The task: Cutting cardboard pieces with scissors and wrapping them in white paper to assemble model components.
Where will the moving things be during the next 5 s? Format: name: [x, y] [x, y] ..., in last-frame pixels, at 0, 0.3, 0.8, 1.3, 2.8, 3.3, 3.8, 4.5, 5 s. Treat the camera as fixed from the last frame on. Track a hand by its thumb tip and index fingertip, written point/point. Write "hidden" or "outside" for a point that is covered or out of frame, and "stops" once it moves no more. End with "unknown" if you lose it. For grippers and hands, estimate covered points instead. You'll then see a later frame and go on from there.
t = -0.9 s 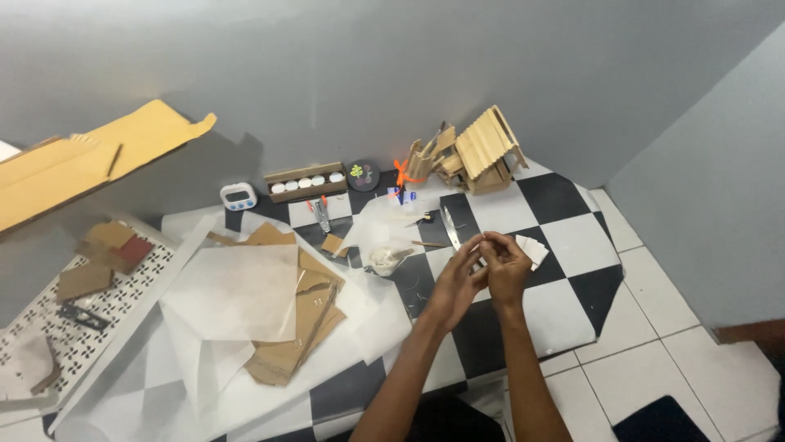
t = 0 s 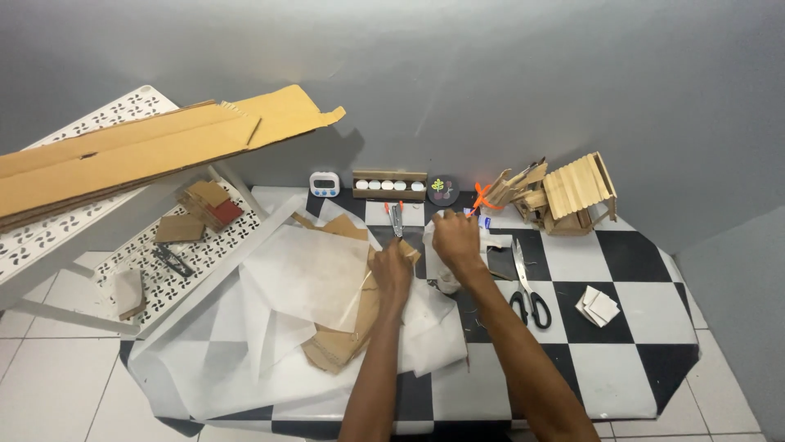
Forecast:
white translucent paper piece: [446, 239] [470, 203] [462, 212] [454, 183] [430, 217] [429, 233] [438, 233] stops
small brown cardboard piece: [408, 250] [418, 254] [403, 195] [430, 226] [418, 244] hidden hidden hidden hidden
left hand: [405, 259]/[398, 241] [411, 255]/[407, 249] [401, 196]/[389, 181] [426, 228]/[429, 213] [411, 233]/[396, 223] [414, 238]/[401, 227] [416, 248]/[404, 236] [413, 246]/[394, 233] [409, 246]/[410, 236]
right hand: [440, 228]/[434, 222] [486, 192]/[484, 194] [486, 191]/[476, 181] [490, 183]/[491, 162] [460, 215]/[454, 205] [437, 243]/[419, 248] [432, 238]/[435, 232] [433, 239]/[436, 234] [441, 237]/[438, 233]

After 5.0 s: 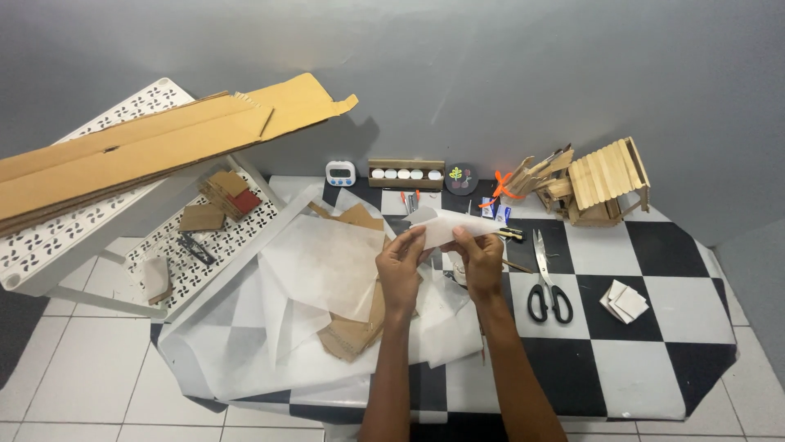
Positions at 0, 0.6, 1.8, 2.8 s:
left hand: [422, 236]/[424, 227] [439, 246]/[424, 225] [434, 240]/[426, 225] [405, 232]/[423, 220]

